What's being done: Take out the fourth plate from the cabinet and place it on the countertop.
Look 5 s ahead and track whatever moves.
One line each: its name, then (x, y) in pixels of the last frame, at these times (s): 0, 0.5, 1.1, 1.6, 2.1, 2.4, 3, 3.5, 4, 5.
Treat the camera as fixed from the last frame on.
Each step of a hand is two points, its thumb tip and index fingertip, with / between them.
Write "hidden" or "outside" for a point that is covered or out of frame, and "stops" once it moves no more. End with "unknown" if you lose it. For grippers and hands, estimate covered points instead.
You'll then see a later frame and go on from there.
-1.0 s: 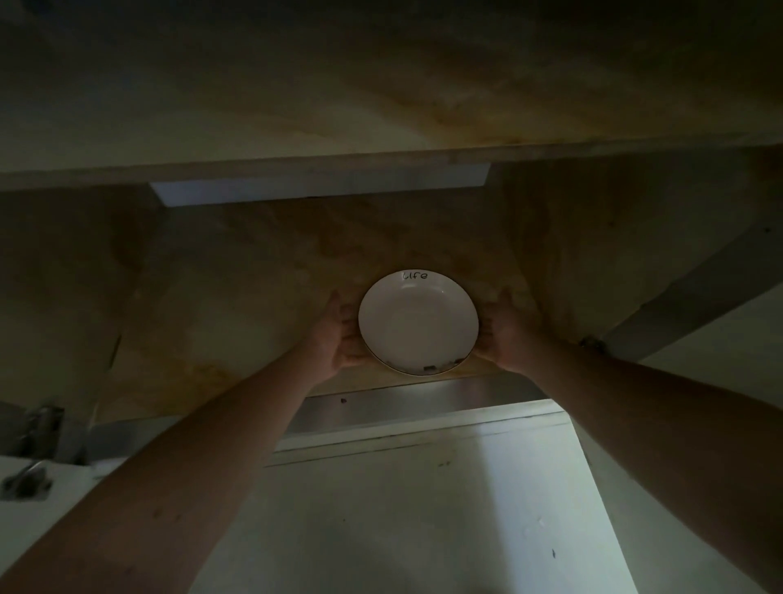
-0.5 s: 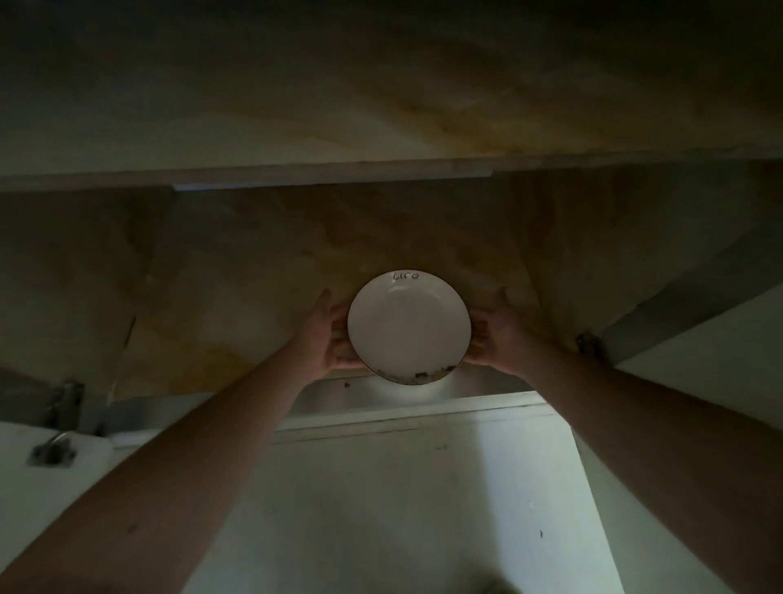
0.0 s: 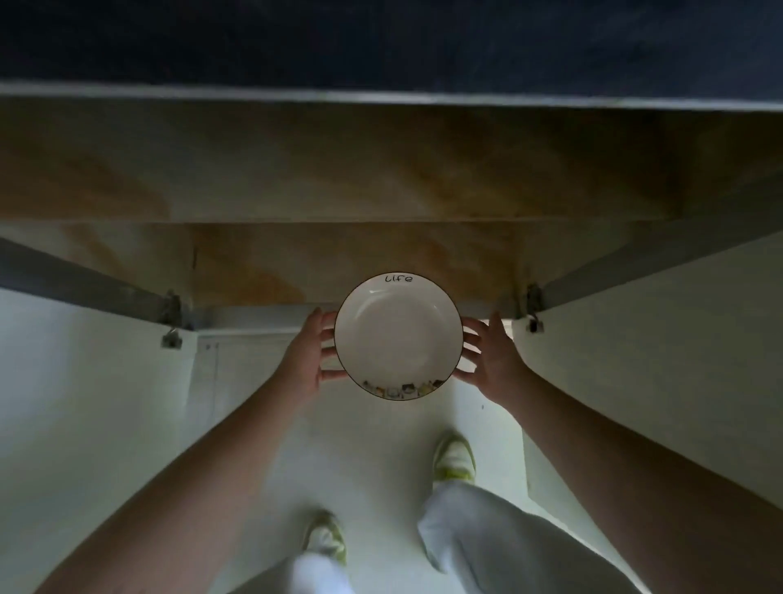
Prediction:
white plate with cartoon cats and 'Life' lettering: (399, 337) (339, 464) hidden hidden hidden hidden hidden hidden hidden outside
left hand: (320, 309)/(348, 318) (186, 432)/(246, 425) unknown
right hand: (493, 311)/(453, 321) (506, 416)/(442, 420) unknown

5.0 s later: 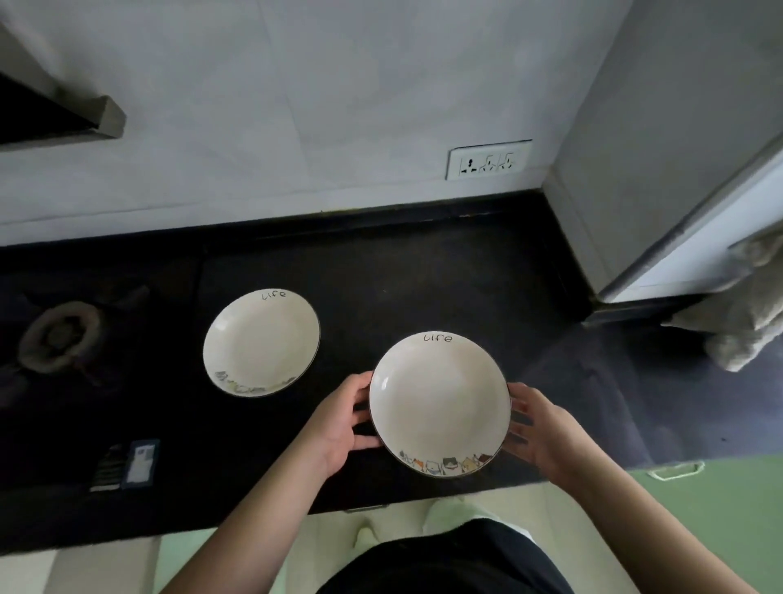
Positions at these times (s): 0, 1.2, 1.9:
white plate with cartoon cats and 'Life' lettering: (439, 404) (444, 324) (447, 316)
left hand: (369, 375)/(383, 372) (383, 319)/(380, 320) (395, 322)/(400, 315)
right hand: (510, 389)/(499, 391) (506, 303)/(496, 313) (509, 315)/(495, 324)

